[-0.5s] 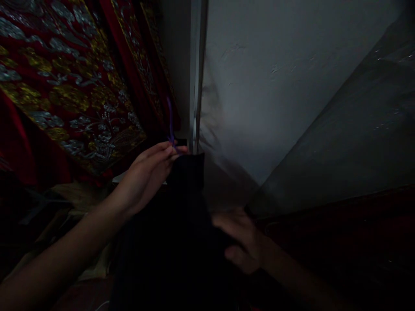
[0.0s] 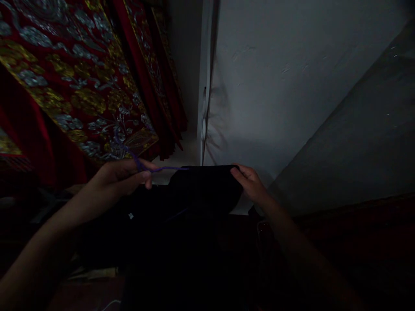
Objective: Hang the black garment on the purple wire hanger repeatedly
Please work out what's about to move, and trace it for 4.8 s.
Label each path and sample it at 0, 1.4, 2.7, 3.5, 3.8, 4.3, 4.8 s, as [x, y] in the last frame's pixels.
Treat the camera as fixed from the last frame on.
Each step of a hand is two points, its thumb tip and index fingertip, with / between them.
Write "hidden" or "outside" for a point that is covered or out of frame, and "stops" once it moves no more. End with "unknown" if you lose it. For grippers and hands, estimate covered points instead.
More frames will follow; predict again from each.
black garment: [178, 233] [194, 210] stops
purple wire hanger: [143, 167] [205, 124] stops
left hand: [153, 172]/[152, 177] [201, 223]/[185, 205] [202, 223]/[206, 224] [207, 225]/[209, 229] [204, 222]/[208, 222] [205, 223]/[209, 226] [208, 224]/[210, 227]
right hand: [229, 165]/[225, 172] [203, 216]/[205, 219] [209, 219]/[210, 225] [220, 194]/[218, 199] [206, 211]/[211, 217] [208, 218]/[211, 224] [211, 162]/[213, 169]

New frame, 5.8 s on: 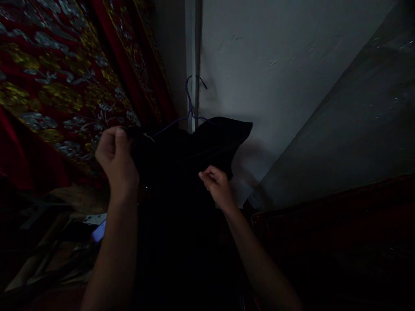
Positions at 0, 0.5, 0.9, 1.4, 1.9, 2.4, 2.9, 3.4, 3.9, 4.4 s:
black garment: [185, 212] [188, 226] [188, 248] [189, 250] [196, 243] [195, 234] [186, 231] [180, 225] [188, 220] [187, 219]
left hand: [119, 134]/[127, 139] [153, 182]/[153, 183] [190, 195]/[193, 199] [194, 226]/[198, 211] [176, 236]/[179, 230] [174, 226]/[171, 227] [161, 211]/[156, 222] [152, 167]/[156, 169] [154, 145]/[158, 142] [148, 142]/[151, 138]
right hand: [198, 172]/[203, 179] [205, 197]/[210, 206] [190, 214]/[191, 199] [200, 209]/[194, 212] [223, 191]/[217, 195] [232, 156]/[224, 153] [219, 151]/[216, 156] [220, 158]/[223, 168] [237, 148]/[235, 139] [239, 156]/[250, 134]

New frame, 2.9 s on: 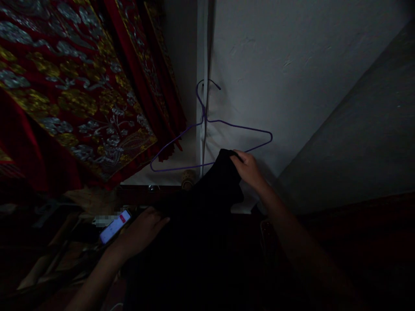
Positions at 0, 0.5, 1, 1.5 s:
black garment: [195, 238] [190, 232] [198, 227] [197, 226]
left hand: [169, 216]/[164, 227] [162, 171]/[165, 172] [165, 148]/[168, 145] [158, 146]/[161, 142]
right hand: [229, 155]/[225, 159] [231, 163]/[234, 173] [249, 152]/[246, 142] [251, 161]/[262, 138]

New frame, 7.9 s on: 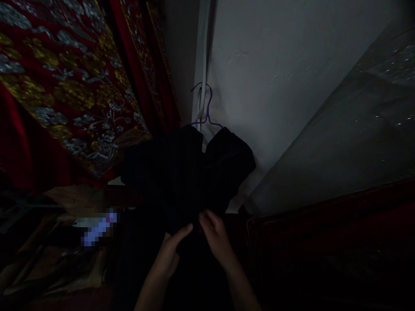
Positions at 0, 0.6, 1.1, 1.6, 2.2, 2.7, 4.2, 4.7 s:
black garment: [185, 207] [185, 211] [191, 210] [192, 209] [193, 215] [188, 224] [188, 247] [178, 244]
left hand: [189, 222]/[185, 215] [175, 218]/[156, 208] [201, 217]/[205, 228] [206, 209]/[208, 208] [189, 132]/[192, 138] [138, 187]/[141, 188] [196, 229]/[195, 228] [165, 220]/[163, 222]
right hand: [199, 211]/[202, 225] [204, 212]/[204, 226] [208, 200]/[208, 213] [209, 150]/[206, 162] [199, 169]/[199, 179] [205, 204]/[207, 219] [203, 153]/[199, 155] [213, 158]/[217, 167]

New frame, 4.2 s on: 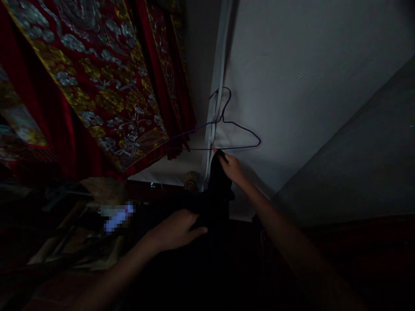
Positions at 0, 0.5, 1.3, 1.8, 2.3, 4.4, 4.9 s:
black garment: [198, 246] [188, 242] [201, 231] [219, 219] [205, 212] [201, 211] [196, 211]
purple wire hanger: [219, 126] [219, 126] [229, 133] [221, 123] [223, 125] [216, 120] [211, 123]
left hand: [206, 230]/[206, 229] [177, 217]/[175, 219] [186, 142]/[194, 138] [186, 143]/[187, 135] [168, 145]/[169, 144] [205, 179]/[188, 164] [199, 196]/[198, 192]
right hand: [218, 156]/[213, 157] [227, 161]/[231, 170] [253, 180]/[252, 159] unknown

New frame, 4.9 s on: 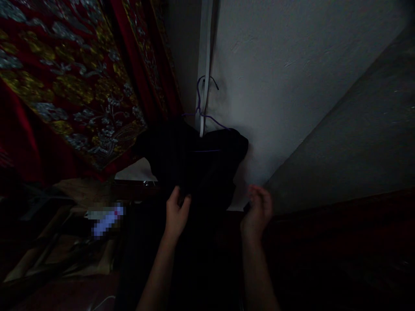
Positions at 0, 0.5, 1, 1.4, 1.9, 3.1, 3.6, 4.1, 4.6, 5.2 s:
black garment: [188, 207] [190, 205] [194, 206] [195, 206] [192, 205] [198, 207] [197, 207] [189, 205] [190, 219] [194, 255]
left hand: [191, 193]/[190, 188] [196, 205]/[190, 206] [199, 206]/[195, 204] [205, 209]/[198, 204] [202, 208]/[192, 202] [191, 162]/[190, 152] [201, 135]/[203, 137] [182, 121]/[182, 127] [149, 176]/[153, 178] [201, 194]/[203, 198]
right hand: [255, 189]/[253, 187] [195, 216]/[198, 215] [205, 207]/[203, 209] [209, 205]/[207, 210] [207, 198]/[207, 207] [213, 137]/[211, 145] [206, 139]/[209, 148] [200, 158]/[202, 163] [211, 198]/[210, 207] [200, 206]/[195, 195]

